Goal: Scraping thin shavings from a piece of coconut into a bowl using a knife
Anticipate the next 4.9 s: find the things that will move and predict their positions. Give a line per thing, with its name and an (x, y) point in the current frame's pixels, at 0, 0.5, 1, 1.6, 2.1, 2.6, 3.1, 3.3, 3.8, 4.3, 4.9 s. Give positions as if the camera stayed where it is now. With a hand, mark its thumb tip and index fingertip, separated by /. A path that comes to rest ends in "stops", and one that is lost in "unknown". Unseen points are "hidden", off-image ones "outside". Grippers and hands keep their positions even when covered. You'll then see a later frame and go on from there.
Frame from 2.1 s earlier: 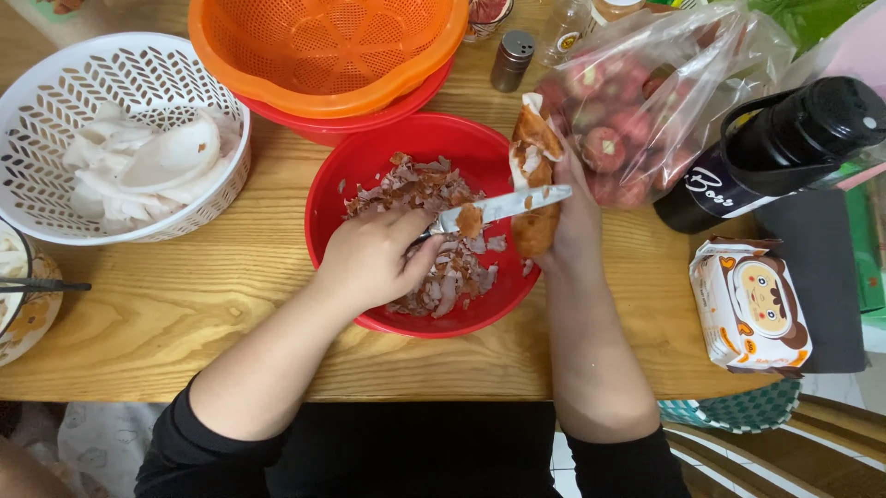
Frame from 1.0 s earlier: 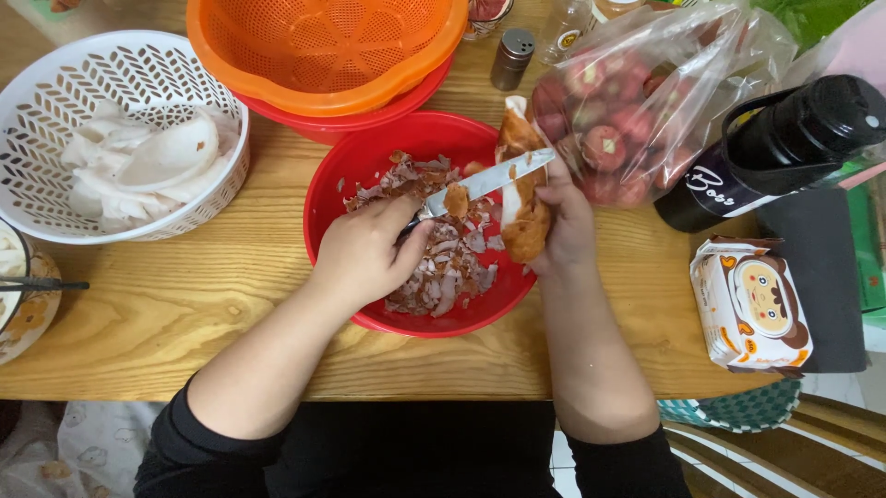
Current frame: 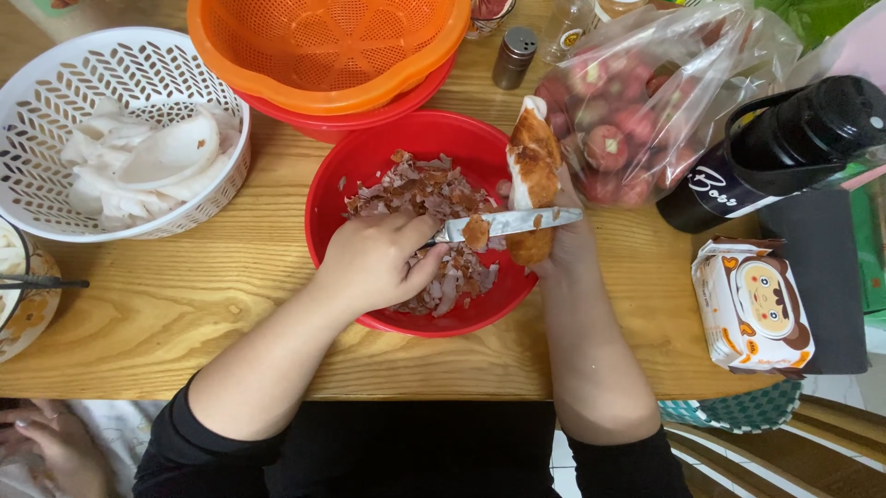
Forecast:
steel kitchen knife: (491, 224) (498, 235) (476, 189) (442, 167) (390, 129) (373, 104) (377, 106) (377, 106) (375, 109) (373, 103) (352, 91)
brown-skinned coconut piece: (532, 181) (533, 178) (531, 182) (525, 182) (520, 191) (518, 190) (515, 192) (513, 191) (512, 192) (509, 194) (520, 185)
left hand: (441, 249)/(436, 231) (444, 257)/(439, 241) (433, 231)/(428, 213) (424, 210)/(405, 192) (404, 168)/(391, 170) (383, 155)/(371, 169) (387, 159)/(375, 171) (389, 160)/(377, 173) (390, 171)/(379, 180) (381, 172)/(367, 187) (376, 160)/(362, 175)
right hand: (549, 173)/(534, 159) (536, 174)/(540, 157) (536, 178)/(533, 164) (534, 166)/(513, 165) (525, 166)/(509, 170) (525, 165)/(508, 170) (517, 170)/(503, 172) (516, 175)/(502, 173) (511, 175)/(497, 171) (508, 178)/(495, 163) (526, 172)/(508, 154)

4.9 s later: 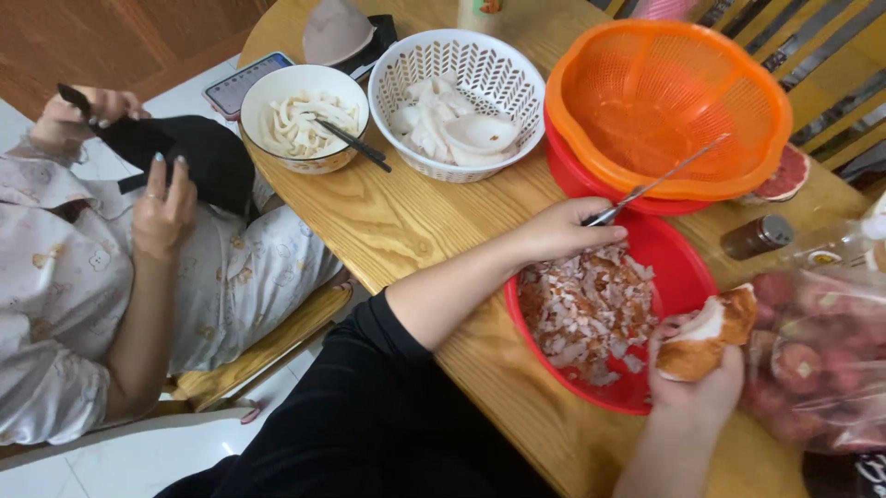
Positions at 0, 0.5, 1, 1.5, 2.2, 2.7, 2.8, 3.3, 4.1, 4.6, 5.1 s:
steel kitchen knife: (651, 184) (649, 181) (668, 220) (691, 350) (679, 356) (684, 367) (686, 367) (693, 358) stops
brown-skinned coconut piece: (707, 333) (703, 341) (696, 340) (703, 343) (719, 347) (707, 341) (708, 342) (716, 344) (708, 344) (693, 341) (691, 343)
left hand: (625, 235)/(604, 237) (626, 230)/(602, 232) (640, 249)/(627, 242) (641, 335)/(645, 315) (635, 338)/(634, 319) (640, 346)/(637, 325) (639, 345)/(638, 325) (645, 340)/(641, 318) stops
right hand: (723, 328)/(715, 305) (715, 330)/(701, 305) (719, 346)/(694, 318) (722, 337)/(702, 315) (740, 347)/(706, 326) (734, 342)/(709, 321) (736, 341)/(712, 318) (738, 343)/(717, 315) (739, 342)/(729, 312) (736, 358)/(703, 323) (727, 353)/(696, 321)

